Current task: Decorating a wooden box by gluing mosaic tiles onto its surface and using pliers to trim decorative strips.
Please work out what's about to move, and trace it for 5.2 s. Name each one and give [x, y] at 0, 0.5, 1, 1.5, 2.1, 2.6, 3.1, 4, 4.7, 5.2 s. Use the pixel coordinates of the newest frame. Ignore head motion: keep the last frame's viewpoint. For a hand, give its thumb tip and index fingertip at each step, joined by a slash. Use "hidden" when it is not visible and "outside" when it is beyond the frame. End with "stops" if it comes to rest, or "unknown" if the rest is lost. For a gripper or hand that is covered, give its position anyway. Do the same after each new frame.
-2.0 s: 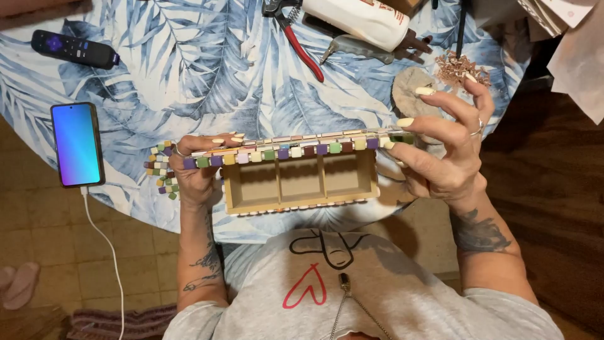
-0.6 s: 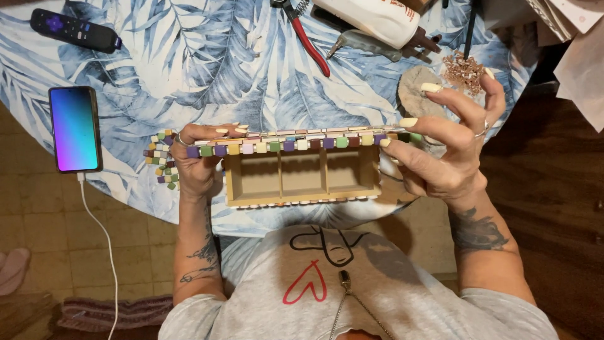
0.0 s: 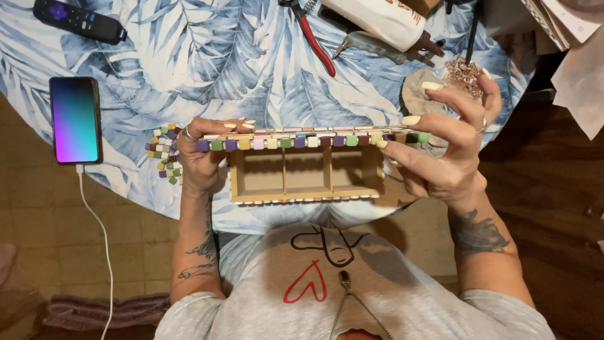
mosaic-tiled wooden box with hinged lid: [308, 163] [305, 164] [301, 165] [295, 166] [297, 166] [289, 167] [290, 166] [287, 167] [303, 165] [314, 160]
left hand: [227, 147]/[226, 133] [226, 146]/[225, 133] [224, 146]/[223, 134] [220, 152]/[223, 135] [223, 148]/[224, 134] [217, 152]/[221, 134] [217, 153]/[223, 134] [221, 148]/[222, 135] [221, 151]/[225, 135] [219, 143]/[231, 129]
right hand: [397, 160]/[383, 152] [400, 159]/[382, 150] [379, 162]/[366, 153] [374, 174]/[362, 155] [373, 174]/[365, 155] [363, 176]/[347, 153] [361, 160]/[350, 154] [340, 158]/[338, 154] [477, 150]/[501, 114] [377, 203]/[379, 187]

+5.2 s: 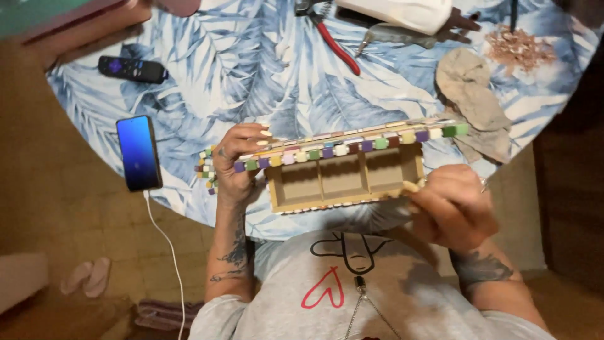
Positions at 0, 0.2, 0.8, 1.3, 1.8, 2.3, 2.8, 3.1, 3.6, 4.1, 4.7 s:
mosaic-tiled wooden box with hinged lid: [344, 169] [340, 168] [310, 175] [300, 181] [297, 180] [301, 177] [301, 176] [300, 175] [319, 174] [317, 181] [325, 177]
left hand: [252, 165]/[262, 149] [259, 159]/[259, 151] [259, 159]/[253, 150] [253, 159]/[249, 151] [250, 163]/[248, 152] [251, 160]/[248, 150] [252, 156]/[250, 149] [252, 159]/[250, 149] [252, 159]/[251, 149] stops
right hand: [414, 208]/[414, 190] [378, 186]/[396, 182] [346, 187]/[332, 167] [316, 183]/[315, 168] [321, 174]/[315, 167] [342, 163]/[351, 156] [339, 196]/[331, 161] [337, 184]/[329, 161] [452, 167]/[449, 147] [342, 173]/[356, 141] [343, 148]/[352, 143]

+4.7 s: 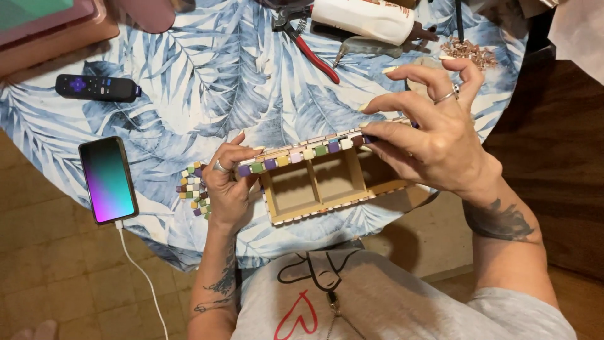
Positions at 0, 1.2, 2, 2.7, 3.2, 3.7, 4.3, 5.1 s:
mosaic-tiled wooden box with hinged lid: [337, 170] [329, 170] [336, 169] [334, 171] [338, 171] [338, 170] [331, 172] [312, 179]
right hand: [358, 135]/[367, 129] [394, 149]/[375, 146] [377, 154]/[438, 99] [366, 145]/[437, 85] [384, 142]/[452, 82] [399, 138]/[469, 78] [350, 166]/[429, 105] [278, 173]/[349, 108]

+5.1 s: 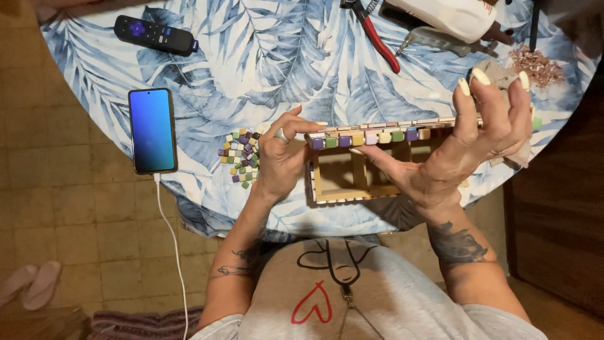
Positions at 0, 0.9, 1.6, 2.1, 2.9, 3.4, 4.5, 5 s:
mosaic-tiled wooden box with hinged lid: [389, 159] [392, 158] [399, 131] [398, 104] [393, 100] [390, 102] [382, 106] [381, 105]
left hand: [320, 139]/[320, 129] [327, 139]/[323, 128] [318, 101]/[319, 94] [328, 69]/[332, 70] [316, 60]/[322, 55] [314, 62]/[318, 55] [314, 67]/[320, 61] [313, 68]/[320, 60]
right hand: [359, 146]/[461, 88] [371, 176]/[373, 181] [355, 121]/[354, 116] [347, 117]/[347, 110] [343, 99]/[349, 102] [364, 45]/[375, 72] [359, 41]/[360, 79] [356, 37]/[355, 77]

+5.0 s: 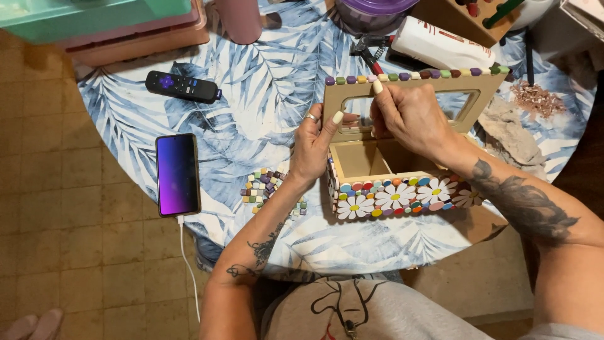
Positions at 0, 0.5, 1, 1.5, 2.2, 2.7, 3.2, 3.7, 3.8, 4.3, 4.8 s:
mosaic-tiled wooden box with hinged lid: [406, 146] [406, 147] [406, 147] [413, 153] [412, 151] [411, 151] [411, 152] [416, 154] stops
right hand: [378, 87]/[377, 120] [375, 89]/[382, 122] [373, 89]/[382, 124] [414, 77]/[399, 74] [397, 75]/[383, 80] [396, 75]/[383, 80] [402, 74]/[383, 80] [425, 64]/[411, 69] [415, 70]/[403, 77] stops

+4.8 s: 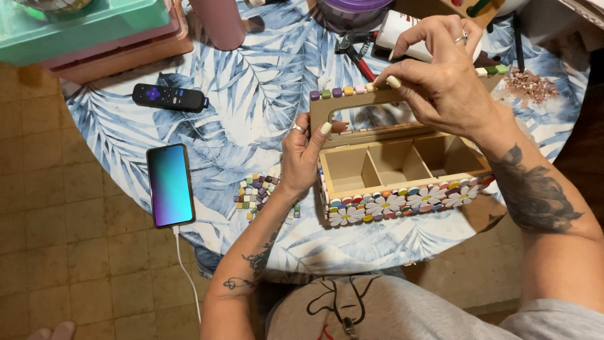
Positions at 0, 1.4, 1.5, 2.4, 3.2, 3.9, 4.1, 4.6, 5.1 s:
mosaic-tiled wooden box with hinged lid: [402, 152] [409, 188] [408, 188] [408, 188] [411, 188] [430, 189] [427, 191] [421, 187] [422, 189]
left hand: [325, 126]/[331, 116] [328, 166]/[335, 153] [329, 167]/[334, 154] [329, 167]/[335, 156] [337, 171]/[341, 157] [347, 177]/[345, 161] [338, 181]/[337, 160] [350, 188]/[346, 162] [353, 184]/[348, 163]
right hand: [391, 73]/[379, 79] [392, 163]/[400, 150] [388, 162]/[399, 153] [390, 156]/[403, 156] [516, 189]/[580, 158] [535, 184]/[555, 162] [510, 172]/[529, 143] [505, 169]/[498, 151] [505, 164]/[500, 148]

